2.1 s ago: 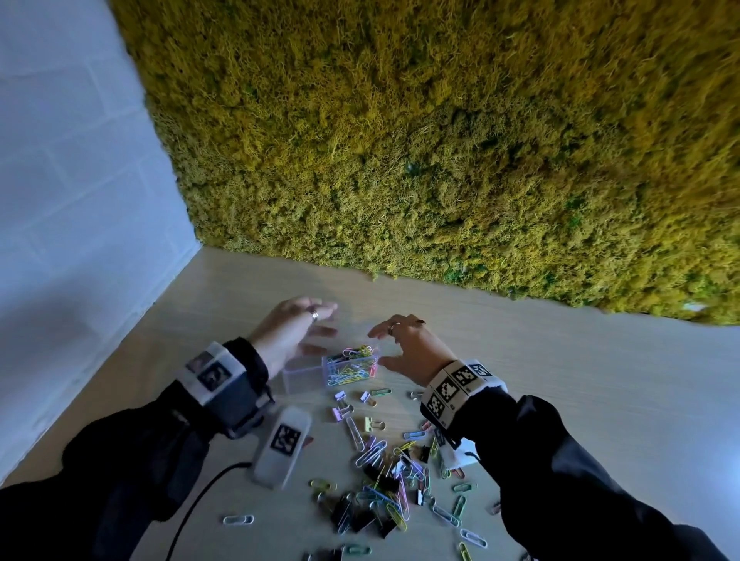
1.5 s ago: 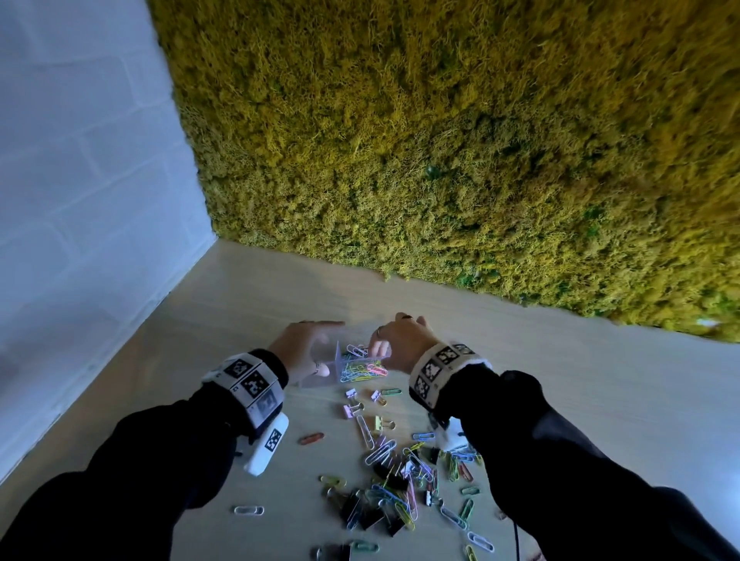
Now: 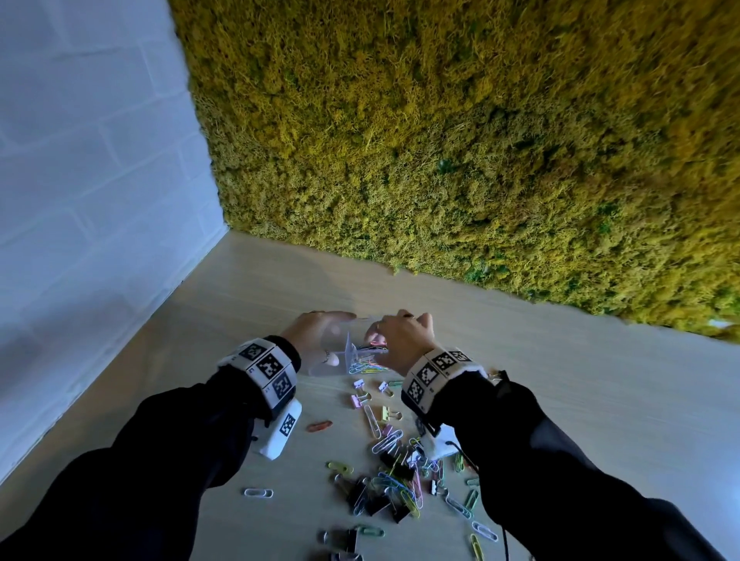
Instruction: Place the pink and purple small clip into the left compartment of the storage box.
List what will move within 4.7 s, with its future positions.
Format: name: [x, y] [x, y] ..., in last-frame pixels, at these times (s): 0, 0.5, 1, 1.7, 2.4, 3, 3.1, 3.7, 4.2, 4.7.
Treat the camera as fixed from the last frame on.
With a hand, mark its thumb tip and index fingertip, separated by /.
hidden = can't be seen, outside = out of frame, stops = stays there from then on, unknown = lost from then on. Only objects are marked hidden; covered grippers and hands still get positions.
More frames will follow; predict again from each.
left hand: [329, 355]/[353, 313] [311, 358]/[318, 320] [292, 470]/[301, 484] [357, 464]/[352, 441] [333, 450]/[348, 452] [395, 465]/[403, 450] [398, 468]/[401, 451] [455, 395]/[449, 390] [428, 394]/[431, 395] [345, 474]/[333, 414]
right hand: [372, 350]/[363, 336] [380, 357]/[380, 368] [369, 488]/[365, 461] [414, 476]/[405, 444] [446, 425]/[441, 418] [516, 451]/[518, 434] [491, 473]/[489, 449] [542, 417]/[546, 411] [461, 406]/[462, 390] [447, 530]/[439, 445]

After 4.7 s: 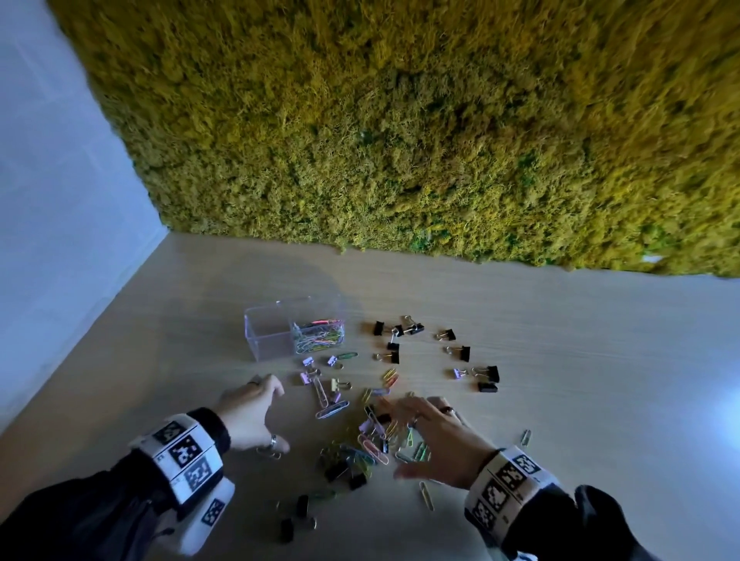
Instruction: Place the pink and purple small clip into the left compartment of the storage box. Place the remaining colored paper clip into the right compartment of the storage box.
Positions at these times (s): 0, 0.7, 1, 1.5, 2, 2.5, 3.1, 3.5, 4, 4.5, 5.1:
small bunch of green and mixed paper clips: hidden [415, 460] [413, 452] [410, 381] [318, 308] hidden hidden hidden hidden hidden hidden
left hand: [295, 446]/[283, 393] [332, 397]/[326, 386] [328, 399]/[325, 398] [305, 381]/[306, 373] [276, 316]/[275, 316] [295, 296]/[303, 307] [300, 306]/[316, 281] [285, 357]/[301, 311] [282, 355]/[300, 312] [285, 349]/[299, 312] [277, 319]/[291, 282]
right hand: [391, 480]/[388, 406] [402, 487]/[398, 426] [403, 458]/[396, 442] [415, 395]/[412, 388] [334, 300]/[328, 298] [333, 301]/[324, 280] [327, 328]/[325, 293] [332, 350]/[322, 325] [332, 347]/[304, 333] [343, 324]/[329, 315] [297, 278]/[320, 315]

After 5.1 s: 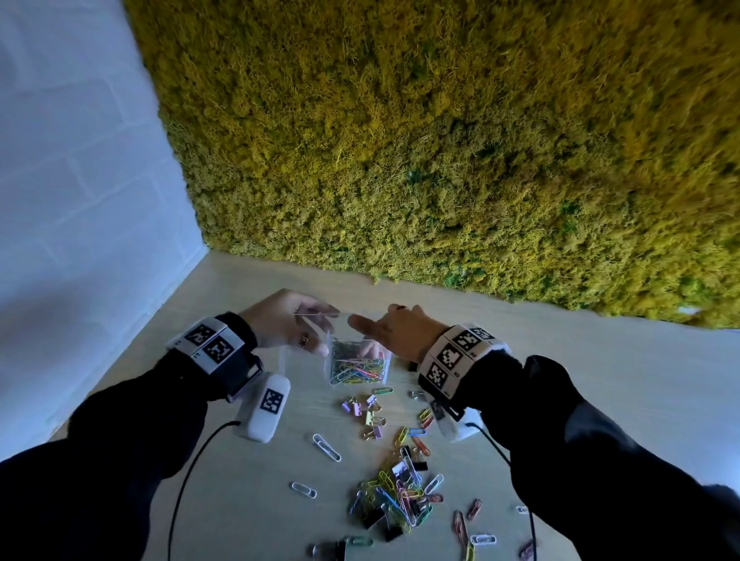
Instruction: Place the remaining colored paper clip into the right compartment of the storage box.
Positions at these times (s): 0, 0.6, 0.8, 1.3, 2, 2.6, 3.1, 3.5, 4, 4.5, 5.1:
clear plastic storage box: [338, 354] [334, 336] [339, 345] [338, 351] stops
left hand: [333, 356]/[341, 316] [322, 352]/[331, 306] [324, 366]/[334, 325] [318, 393]/[325, 369] [335, 483]/[358, 455] [400, 463]/[404, 446] [399, 446]/[406, 443] [422, 411]/[426, 397] [423, 463]/[417, 442] [405, 473]/[410, 456] [440, 449]/[436, 441]
right hand: [351, 314]/[366, 351] [379, 307]/[367, 317] [404, 367]/[398, 367] [436, 423]/[402, 405] [416, 459]/[416, 454] [438, 460]/[433, 454] [455, 492]/[451, 475] [468, 462]/[466, 463] [455, 472]/[451, 463] [438, 499]/[435, 482] [455, 467]/[455, 463]

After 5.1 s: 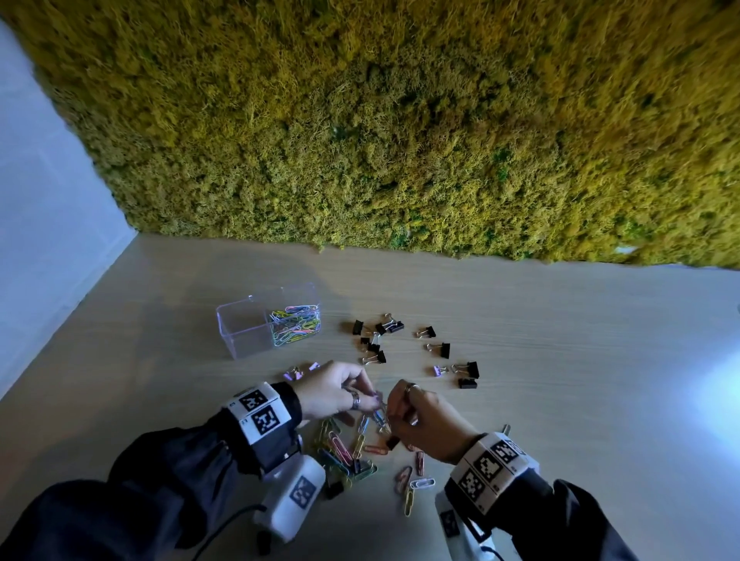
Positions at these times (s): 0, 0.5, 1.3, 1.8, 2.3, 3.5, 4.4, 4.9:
small bunch of red and orange paper clips: hidden hidden [409, 456] [409, 456] [394, 470] [342, 314] hidden hidden
left hand: [376, 405]/[370, 398] [380, 396]/[369, 392] [355, 376]/[361, 373] [348, 390]/[349, 363] [336, 450]/[352, 419] [276, 305]/[282, 316] [264, 338]/[262, 295] [249, 347]/[253, 319]
right hand: [393, 420]/[390, 416] [385, 422]/[390, 418] [411, 390]/[416, 388] [400, 409]/[411, 386] [382, 505]/[381, 459] [336, 313]/[330, 312] [292, 335]/[297, 321] [293, 375]/[293, 369]

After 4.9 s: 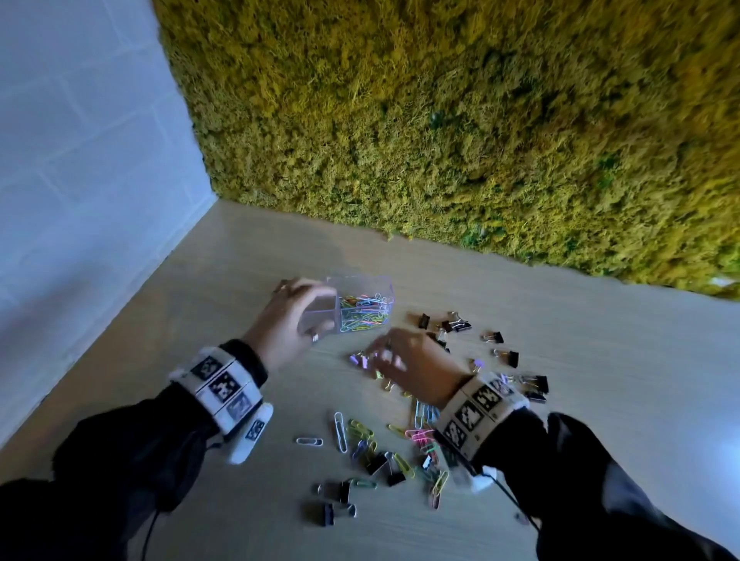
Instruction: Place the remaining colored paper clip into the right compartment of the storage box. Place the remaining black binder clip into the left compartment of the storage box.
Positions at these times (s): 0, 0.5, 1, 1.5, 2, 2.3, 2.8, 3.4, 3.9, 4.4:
small white paper clip: [309, 441] [325, 423] hidden hidden hidden hidden hidden hidden hidden hidden
large black binder clip: [343, 492] [343, 492] [343, 492] [343, 492] [343, 493] [343, 494] [343, 495] [304, 442] [305, 385] [293, 383]
pair of black binder clips: [386, 470] [386, 470] [386, 470] [386, 470] [386, 470] [386, 470] [393, 473] [405, 454] [340, 436] [275, 418]
left hand: [333, 325]/[335, 298] [326, 439]/[351, 405] [335, 422]/[333, 422] [310, 417]/[318, 424] [325, 328]/[334, 333] [355, 289]/[366, 294] [352, 481]/[364, 457] [291, 439]/[316, 439] [300, 411]/[303, 387] [368, 477]/[366, 466]
right hand: [370, 360]/[367, 353] [361, 451]/[366, 420] [375, 428]/[373, 420] [379, 402]/[378, 409] [376, 288]/[374, 277] [419, 318]/[402, 316] [399, 494]/[394, 445] [413, 456]/[396, 455] [377, 370]/[365, 353] [427, 472]/[426, 430]

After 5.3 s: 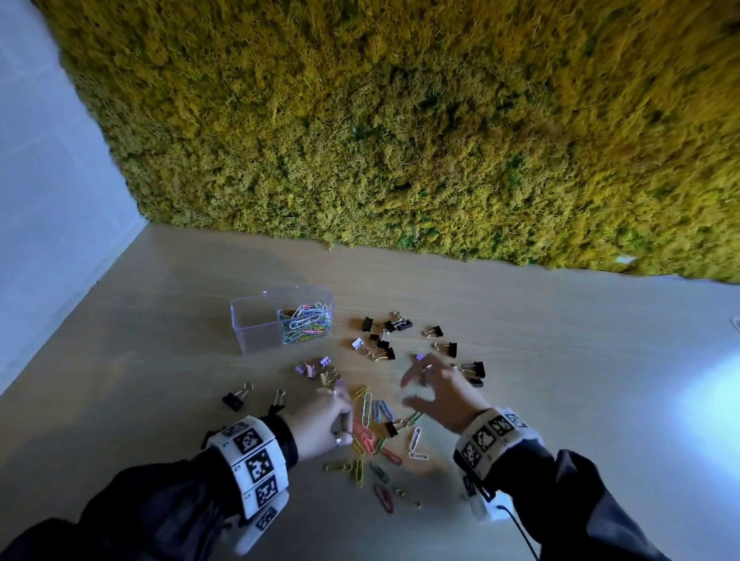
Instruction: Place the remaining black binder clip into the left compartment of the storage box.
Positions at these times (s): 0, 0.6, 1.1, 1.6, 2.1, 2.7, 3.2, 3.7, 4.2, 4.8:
bunch of colored paper clips: [372, 437] [372, 437] [375, 450] [376, 452] [368, 426] [307, 288] [307, 316] stops
small black binder clip: [391, 429] [394, 424] [397, 419] [418, 401] stops
pink paper clip: hidden hidden hidden hidden hidden hidden hidden [469, 458] [414, 442] [414, 442]
left hand: [354, 432]/[350, 428] [366, 421]/[367, 411] [367, 480]/[383, 411] [363, 488]/[366, 417] [356, 426]/[358, 429] [299, 294]/[299, 290] [288, 318]/[300, 305] [354, 465]/[375, 410] [359, 454]/[374, 399] [366, 464]/[384, 404]
right hand: [403, 400]/[403, 386] [403, 407]/[412, 391] [400, 457]/[392, 429] [380, 506]/[380, 419] [372, 430]/[373, 427] [322, 284]/[313, 281] [322, 299]/[317, 292] [474, 499]/[475, 470] [426, 429]/[432, 392] [433, 445]/[440, 437]

